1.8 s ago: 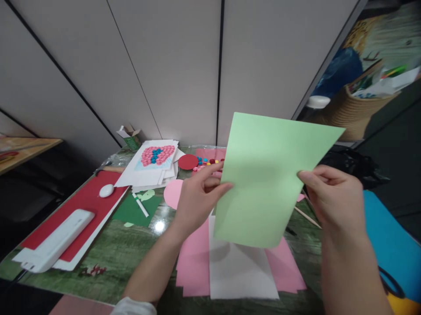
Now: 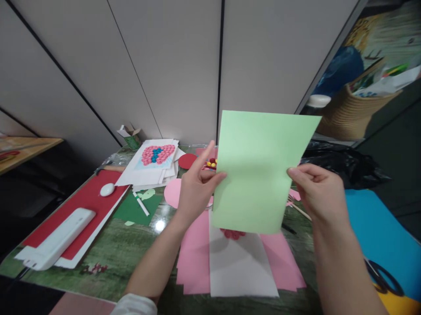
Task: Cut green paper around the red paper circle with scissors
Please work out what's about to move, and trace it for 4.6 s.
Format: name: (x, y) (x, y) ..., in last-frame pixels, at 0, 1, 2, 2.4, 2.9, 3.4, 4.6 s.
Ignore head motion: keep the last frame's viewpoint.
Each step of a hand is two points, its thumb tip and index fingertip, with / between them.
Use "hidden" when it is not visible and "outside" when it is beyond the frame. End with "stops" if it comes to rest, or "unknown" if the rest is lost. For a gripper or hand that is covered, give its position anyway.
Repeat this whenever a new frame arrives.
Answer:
light green paper sheet: (257, 171) (265, 163) (257, 162) (253, 162) (251, 162) (252, 161) (247, 162)
left hand: (224, 174)/(213, 147) (234, 195)/(240, 173) (231, 189)/(232, 163) (229, 189)/(231, 163) (230, 187)/(229, 162) (230, 187)/(233, 172) (228, 186)/(228, 164)
right hand: (286, 171)/(289, 174) (296, 169)/(298, 171) (286, 171)/(289, 175) (284, 172)/(284, 176) (282, 173)/(281, 177) (284, 172)/(283, 177) (281, 175)/(280, 177)

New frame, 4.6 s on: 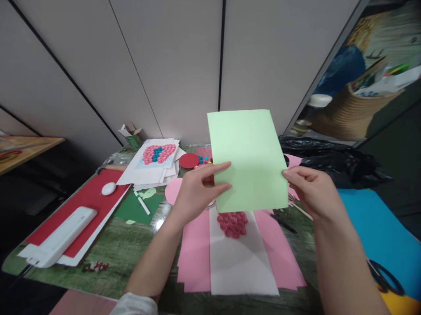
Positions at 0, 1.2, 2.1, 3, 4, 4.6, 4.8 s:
light green paper sheet: (247, 161) (248, 172) (249, 172) (249, 174) (243, 172) (228, 167) (227, 167)
left hand: (229, 184)/(229, 163) (228, 187)/(227, 159) (229, 190)/(229, 157) (229, 189)/(228, 156) (226, 183)/(221, 147) (215, 175)/(215, 147) (216, 175)/(215, 146)
right hand: (282, 174)/(280, 176) (283, 174)/(282, 178) (283, 173)/(282, 176) (282, 174)/(278, 176) (279, 176)/(278, 181) (263, 189)/(264, 195) (263, 192)/(263, 195)

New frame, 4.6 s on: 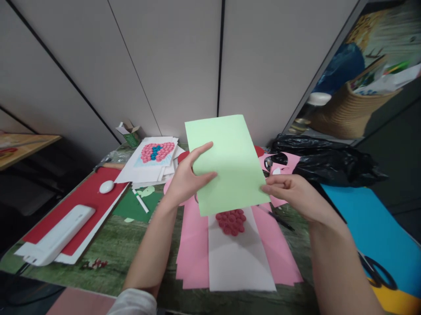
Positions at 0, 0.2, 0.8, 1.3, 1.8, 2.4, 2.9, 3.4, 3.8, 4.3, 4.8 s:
light green paper sheet: (226, 164) (226, 165) (227, 164) (228, 165) (234, 169) (233, 181) (248, 221) (256, 216) (260, 216) (252, 211) (262, 257)
left hand: (214, 172)/(214, 145) (214, 172)/(214, 144) (217, 177)/(213, 142) (218, 178)/(213, 142) (221, 180)/(215, 144) (208, 165)/(195, 134) (209, 191)/(212, 179) (217, 190)/(219, 178) (212, 169)/(210, 178) (212, 163)/(214, 176) (240, 196)/(244, 212)
right hand: (261, 186)/(262, 193) (262, 189)/(262, 193) (265, 196)/(264, 197) (268, 202)/(268, 203) (274, 207)/(274, 203) (283, 212)/(271, 209) (325, 232)/(309, 231) (334, 187)/(328, 201) (336, 178)/(335, 195) (315, 179)/(308, 183) (310, 207)/(300, 211)

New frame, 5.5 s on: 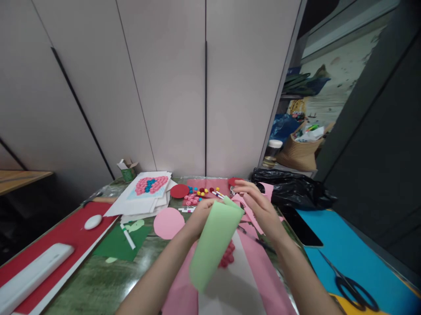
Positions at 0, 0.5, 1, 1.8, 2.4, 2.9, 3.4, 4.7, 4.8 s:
light green paper sheet: (215, 242) (214, 236) (215, 237) (224, 224) (226, 231) (227, 224) (229, 223) (223, 230) (224, 232)
left hand: (227, 207)/(228, 213) (214, 195)/(214, 208) (214, 198)/(209, 212) (220, 204)/(213, 192) (218, 203)/(217, 200) (217, 203)/(214, 201) (214, 205)/(212, 198) (214, 203)/(213, 199) (217, 205)/(216, 200)
right hand: (242, 196)/(232, 195) (236, 223)/(242, 226) (240, 227)/(245, 232) (236, 205)/(239, 197) (239, 202)/(237, 202) (240, 202)/(237, 200) (244, 201)/(242, 201) (239, 206)/(235, 203) (236, 208)/(231, 206)

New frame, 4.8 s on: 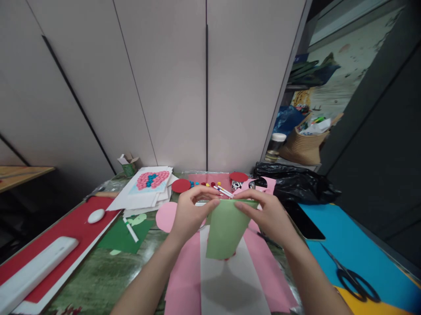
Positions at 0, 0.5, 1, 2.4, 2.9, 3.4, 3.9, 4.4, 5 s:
light green paper sheet: (227, 227) (225, 225) (221, 230) (221, 232) (223, 224) (225, 232) (225, 255) (227, 260) (230, 243)
left hand: (219, 199)/(218, 194) (226, 203)/(222, 192) (226, 208)/(230, 197) (227, 212)/(230, 212) (223, 201)/(218, 205) (220, 199)/(218, 203) (231, 211)/(228, 216) (237, 215)/(236, 219) (227, 201)/(225, 203)
right hand: (239, 202)/(234, 201) (240, 201)/(238, 202) (237, 204)/(233, 205) (235, 203)/(237, 211) (242, 200)/(242, 206) (250, 221)/(247, 206) (269, 268)/(264, 236) (267, 257)/(264, 240) (266, 206)/(269, 215)

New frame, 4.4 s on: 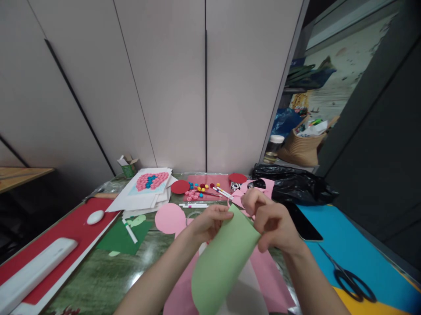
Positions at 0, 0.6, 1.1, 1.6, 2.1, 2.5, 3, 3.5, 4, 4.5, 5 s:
light green paper sheet: (224, 258) (228, 242) (236, 243) (223, 216) (224, 216) (223, 215) (224, 215) (222, 213) (222, 211) (221, 211) (219, 207)
left hand: (235, 215)/(234, 219) (224, 201)/(223, 204) (223, 200)/(220, 205) (213, 193)/(208, 200) (211, 193)/(205, 199) (213, 194)/(207, 201) (210, 193)/(204, 199) (209, 191)/(203, 199) (207, 189)/(200, 196) (206, 187)/(200, 195) (204, 186)/(200, 193)
right hand: (262, 254)/(259, 239) (262, 206)/(265, 215) (265, 205)/(262, 214) (238, 195)/(242, 178) (246, 192)/(250, 180) (248, 191)/(252, 180) (246, 193)/(248, 180) (242, 195)/(243, 182) (241, 193)/(242, 179) (239, 195)/(239, 182) (236, 195)/(236, 182)

